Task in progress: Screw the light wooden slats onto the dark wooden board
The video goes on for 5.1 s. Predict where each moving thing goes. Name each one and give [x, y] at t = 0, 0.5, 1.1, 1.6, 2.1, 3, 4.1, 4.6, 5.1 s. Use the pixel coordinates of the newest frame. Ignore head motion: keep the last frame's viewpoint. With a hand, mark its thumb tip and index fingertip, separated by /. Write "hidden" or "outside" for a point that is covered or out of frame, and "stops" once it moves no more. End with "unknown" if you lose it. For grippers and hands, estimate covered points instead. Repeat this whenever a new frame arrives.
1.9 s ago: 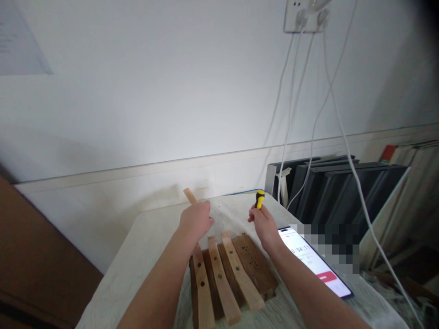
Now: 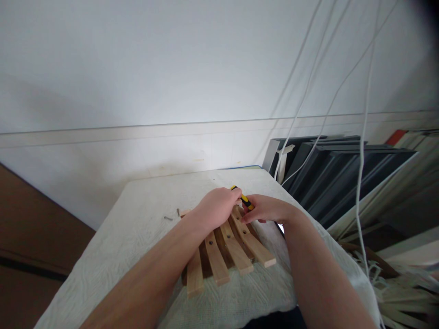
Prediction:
yellow and black screwdriver: [244, 199] [244, 199] [242, 183] [245, 183] [246, 187] [255, 178] [267, 174] [268, 173] [264, 172]
left hand: [239, 202]/[237, 202] [237, 203]/[238, 201] [231, 205]/[225, 203] [233, 204]/[229, 208] [234, 203]/[230, 210] [198, 176]/[199, 184] [243, 211]/[242, 221] unknown
right hand: [244, 222]/[244, 215] [244, 220]/[244, 214] [233, 199]/[231, 194] [236, 200]/[234, 199] [239, 207]/[242, 205] [256, 173]/[242, 186] [273, 164]/[255, 175] [272, 164]/[256, 175] [263, 166]/[252, 176]

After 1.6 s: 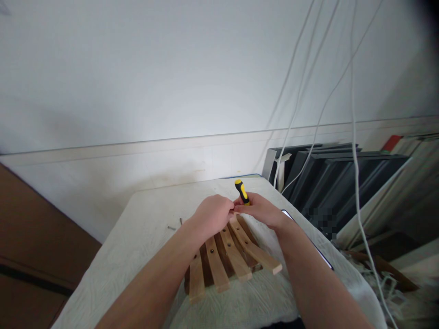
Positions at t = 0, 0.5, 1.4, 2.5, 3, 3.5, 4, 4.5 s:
yellow and black screwdriver: [243, 193] [244, 197] [251, 188] [262, 184] [263, 183] [259, 183] [256, 196] [247, 202]
small metal screw: [171, 228] [171, 228] hidden hidden hidden hidden [241, 223] [242, 225]
left hand: [232, 213]/[228, 217] [233, 212]/[230, 219] [198, 188]/[199, 195] [241, 219]/[241, 229] unknown
right hand: [234, 209]/[233, 208] [238, 216]/[240, 214] [252, 183]/[240, 195] [267, 175]/[252, 185] [266, 174]/[253, 185] [257, 177]/[248, 186] [245, 203]/[246, 209] [238, 211]/[243, 215]

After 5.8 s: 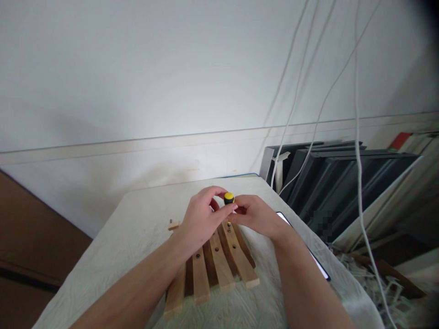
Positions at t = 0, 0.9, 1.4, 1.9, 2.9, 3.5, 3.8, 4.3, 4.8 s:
left hand: [233, 205]/[230, 194] [236, 209]/[233, 202] [233, 210]/[236, 197] [234, 209]/[238, 203] [231, 206]/[228, 195] [226, 208]/[229, 200] [226, 208]/[232, 203] [227, 207]/[228, 200] [229, 207]/[227, 198]
right hand: [226, 216]/[232, 219] [227, 221]/[231, 222] [226, 222]/[225, 219] stops

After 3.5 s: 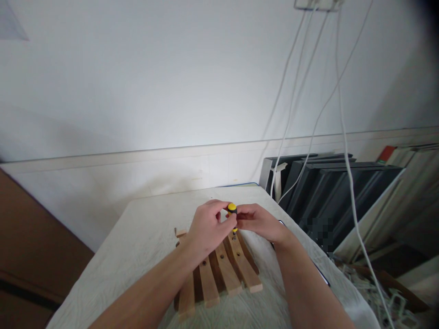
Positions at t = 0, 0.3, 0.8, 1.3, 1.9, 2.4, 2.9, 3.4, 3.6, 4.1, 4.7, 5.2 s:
left hand: [232, 215]/[235, 208] [233, 215]/[237, 210] [233, 214]/[233, 208] [235, 214]/[233, 206] [232, 215]/[235, 207] [232, 213]/[233, 206] [229, 215]/[233, 202] [233, 215]/[233, 202] [236, 216]/[235, 211] [235, 219]/[231, 217] [230, 214]/[231, 205] [227, 216]/[232, 204]

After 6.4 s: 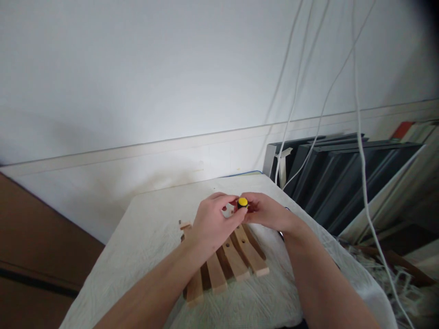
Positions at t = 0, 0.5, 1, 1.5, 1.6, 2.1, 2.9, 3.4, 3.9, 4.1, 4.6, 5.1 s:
yellow and black screwdriver: [243, 206] [242, 206] [237, 205] [240, 205] [238, 203] [234, 202] [237, 204] [235, 202] [239, 203] [237, 203] [254, 193] [245, 210]
left hand: [241, 208]/[242, 203] [240, 210]/[244, 204] [236, 208]/[240, 197] [240, 209]/[239, 207] [239, 208]/[238, 209] [234, 205]/[235, 190] [235, 204]/[236, 198] [234, 204]/[238, 195] [237, 205]/[237, 196] [236, 207]/[239, 198] [197, 199]/[205, 193] [177, 230]/[181, 222]
right hand: [237, 221]/[239, 214] [240, 223]/[241, 215] [236, 222]/[239, 214] [235, 221]/[239, 211] [235, 220]/[238, 210] [235, 217]/[236, 210] [235, 216]/[239, 213] [233, 218]/[237, 210] [233, 219]/[238, 210] [234, 216]/[237, 211] [247, 186]/[248, 193] [228, 210]/[232, 217]

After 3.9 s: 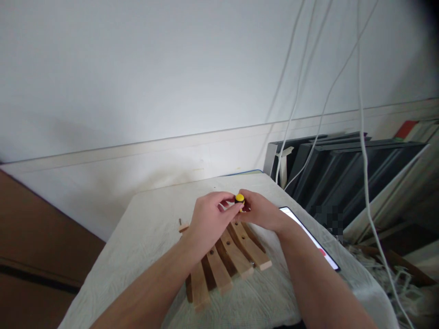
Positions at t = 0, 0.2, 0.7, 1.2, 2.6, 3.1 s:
yellow and black screwdriver: [239, 202] [237, 202] [254, 192] [245, 209] [243, 191] [245, 190]
small metal screw: [180, 221] [180, 221] [177, 223] [176, 224] [140, 211] [235, 227]
left hand: [237, 204]/[238, 195] [237, 206]/[239, 197] [197, 198]/[206, 192] [177, 228]/[181, 221] [148, 210]/[150, 205] [237, 238]/[238, 235]
right hand: [233, 218]/[238, 209] [234, 215]/[237, 210] [248, 185]/[249, 192] [228, 209]/[233, 216] [237, 191]/[236, 191] [241, 188]/[238, 191]

